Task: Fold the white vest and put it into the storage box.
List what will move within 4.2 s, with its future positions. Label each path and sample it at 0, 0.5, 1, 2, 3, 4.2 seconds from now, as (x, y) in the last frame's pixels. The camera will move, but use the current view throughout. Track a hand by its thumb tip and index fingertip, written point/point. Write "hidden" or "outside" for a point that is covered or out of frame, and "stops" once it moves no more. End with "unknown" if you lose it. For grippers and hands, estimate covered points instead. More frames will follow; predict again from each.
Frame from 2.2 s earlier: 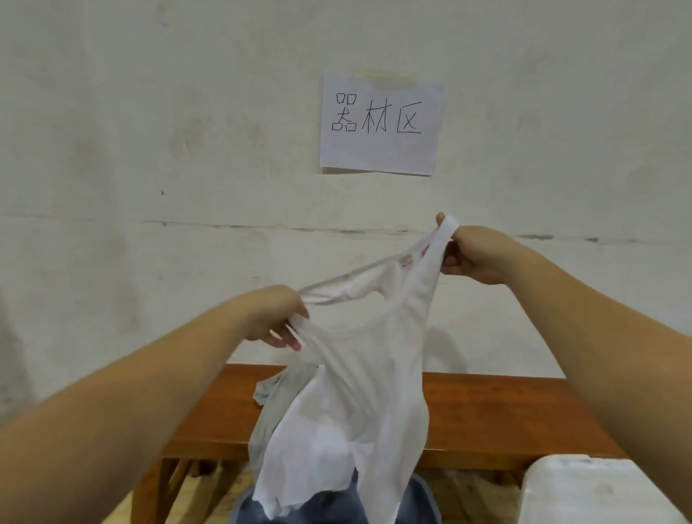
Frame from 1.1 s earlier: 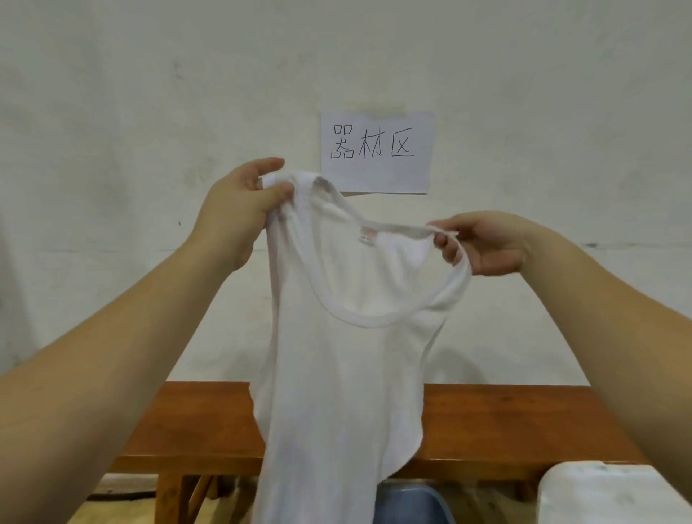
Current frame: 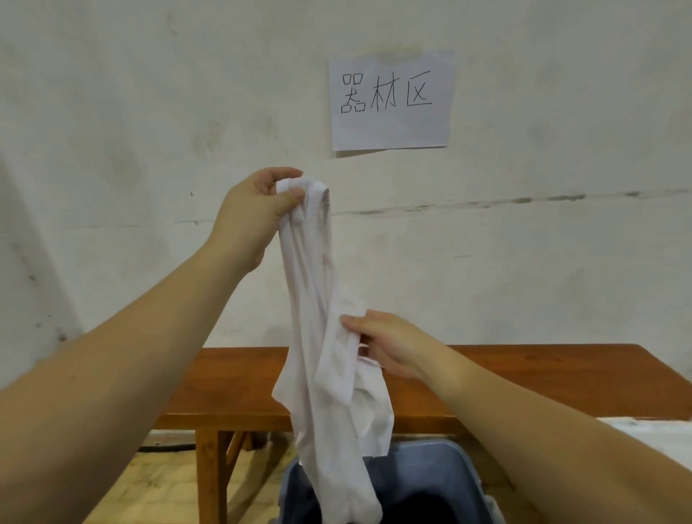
white vest: (327, 362) (363, 369) (403, 371) (358, 393) (360, 390) (380, 418)
left hand: (298, 190)/(300, 173) (293, 234)/(294, 231) (298, 253)/(301, 258) (353, 244)/(353, 254) (333, 256)/(333, 265) (332, 412)/(336, 417)
right hand: (342, 318)/(333, 320) (432, 216)/(423, 217) (437, 216)/(449, 207) (378, 330)/(364, 312) (344, 367)/(336, 366) (414, 356)/(409, 358)

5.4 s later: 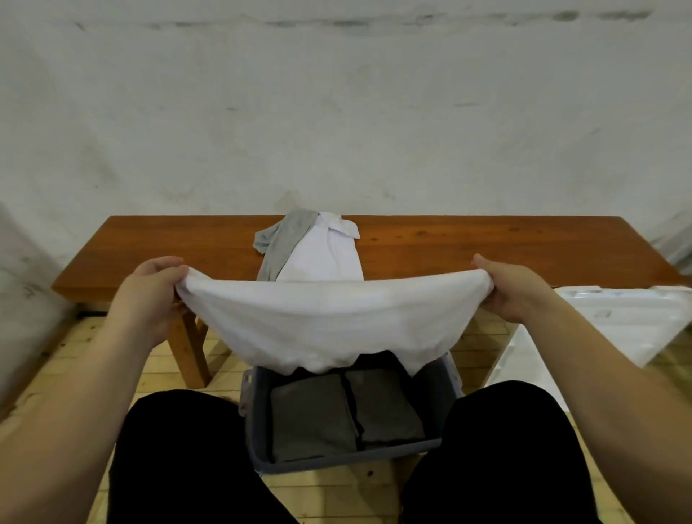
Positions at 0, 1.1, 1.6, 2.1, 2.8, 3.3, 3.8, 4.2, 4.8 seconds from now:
white vest: (337, 319) (341, 300) (342, 283) (333, 315) (330, 286) (358, 273) (369, 232) (420, 235) (435, 215)
left hand: (186, 269)/(186, 262) (197, 243)/(196, 246) (195, 205)/(203, 215) (306, 125)/(317, 141) (356, 155)/(362, 168) (291, 269)/(291, 270) (298, 155)/(294, 169) (367, 145)/(364, 144) (404, 141)/(404, 140)
right hand: (474, 260)/(474, 270) (488, 237)/(482, 237) (494, 191)/(462, 203) (356, 141)/(352, 154) (331, 183)/(323, 149) (376, 157)/(392, 153) (469, 154)/(478, 159) (512, 137)/(508, 147) (490, 138)/(490, 141)

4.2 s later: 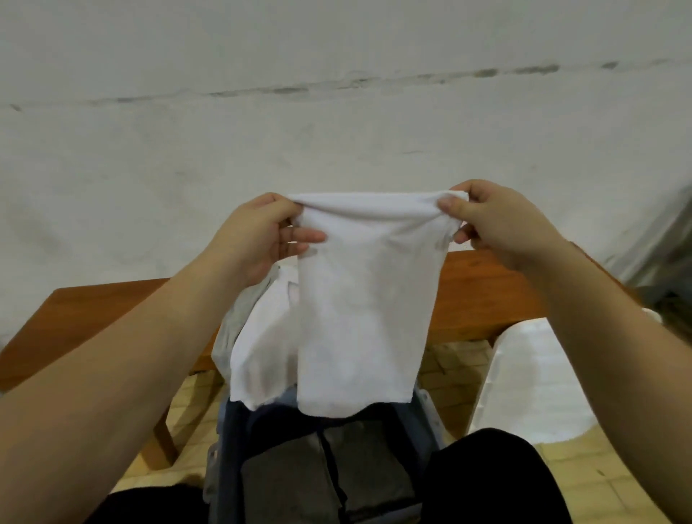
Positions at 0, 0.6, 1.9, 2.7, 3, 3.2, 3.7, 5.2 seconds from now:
white vest: (365, 297) (393, 253) (393, 295) (384, 362) (380, 441) (376, 467) (360, 447) (339, 453)
left hand: (302, 212)/(298, 212) (352, 193)/(352, 192) (358, 314)/(347, 313) (352, 392)/(355, 386) (342, 444)/(344, 443) (338, 467)/(339, 468) (341, 477)/(335, 482) (276, 389)/(264, 345)
right hand: (442, 195)/(441, 203) (434, 185)/(434, 188) (427, 325)/(431, 326) (425, 386)/(427, 390) (418, 438)/(420, 444) (409, 460)/(416, 466) (406, 459)/(410, 463) (300, 372)/(292, 333)

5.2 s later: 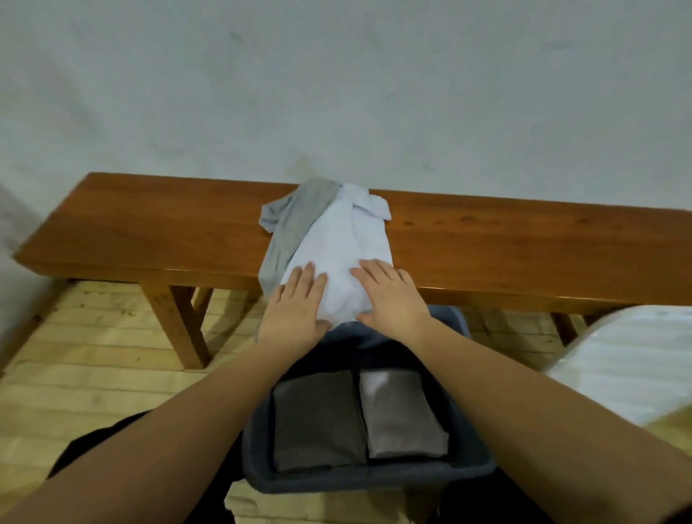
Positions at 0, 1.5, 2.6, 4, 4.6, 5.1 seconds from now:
white vest: (341, 248) (350, 231) (347, 182) (421, 251) (489, 219) (414, 265)
left hand: (328, 324)/(319, 272) (304, 129)/(305, 160) outside (371, 2)/(348, 71) (390, 109)/(400, 128) unknown
right hand: (357, 310)/(352, 265) (401, 175)/(392, 186) (527, 13)/(517, 37) outside outside outside

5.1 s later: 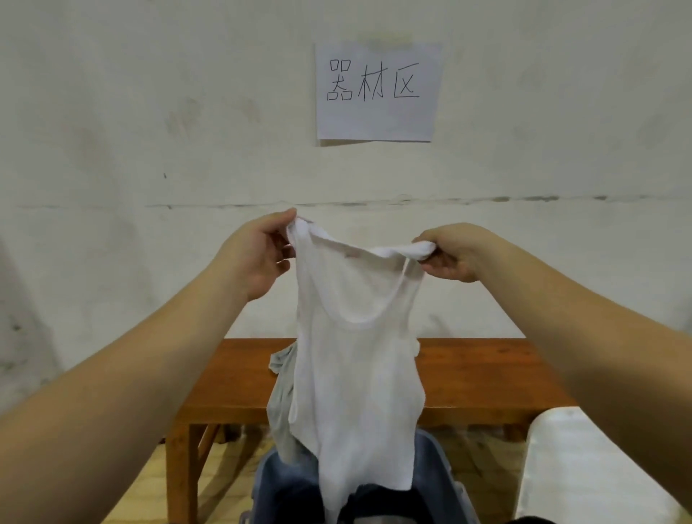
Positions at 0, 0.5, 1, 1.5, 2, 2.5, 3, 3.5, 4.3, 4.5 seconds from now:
white vest: (357, 367) (316, 375) (324, 381) (361, 361) (356, 366) (337, 388) (324, 393) (332, 392) (347, 387) (353, 380)
left hand: (297, 215)/(303, 227) (299, 215)/(305, 224) (275, 225)/(282, 230) (288, 248)/(286, 247) (303, 224)/(288, 220) (340, 253)/(346, 255) (297, 243)/(305, 244) (283, 244)/(285, 243) (339, 385)/(333, 378) (325, 381)/(320, 383)
right hand: (412, 248)/(411, 249) (386, 284)/(382, 318) (382, 266)/(381, 285) (411, 235)/(401, 228) (394, 225)/(392, 222) (344, 239)/(346, 236) (356, 414)/(361, 417) (370, 336)/(362, 333) (373, 288)/(361, 285) (380, 283)/(365, 283)

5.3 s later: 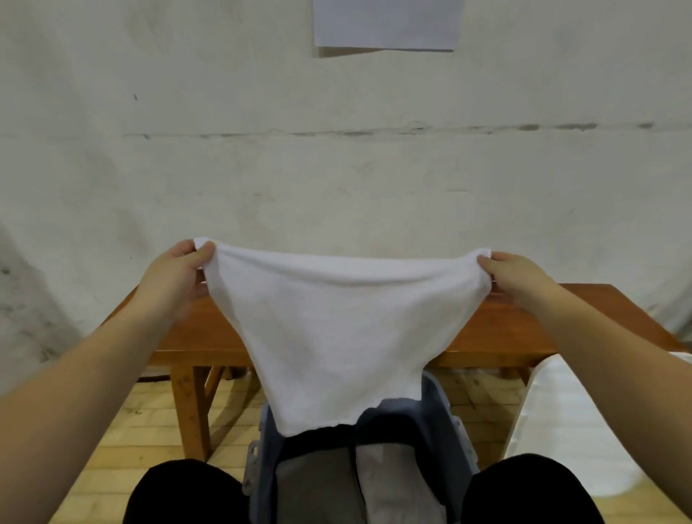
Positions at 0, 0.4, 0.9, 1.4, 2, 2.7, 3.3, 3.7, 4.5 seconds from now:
white vest: (344, 330) (343, 351) (340, 332) (349, 300) (361, 344) (369, 333) (377, 311) (367, 308) (409, 293)
left hand: (213, 243)/(221, 245) (205, 268)/(212, 263) (213, 268)/(214, 265) (199, 233)/(204, 234) (349, 180)/(347, 189) (381, 205)/(372, 198) (338, 308)/(325, 294) (317, 242)/(311, 248) (360, 228)/(361, 234)
right hand: (479, 254)/(473, 257) (471, 275)/(462, 273) (472, 264)/(470, 267) (476, 226)/(464, 230) (379, 196)/(376, 198) (364, 227)/(345, 200) (378, 198)/(401, 195) (427, 236)/(433, 227) (466, 228)/(458, 231)

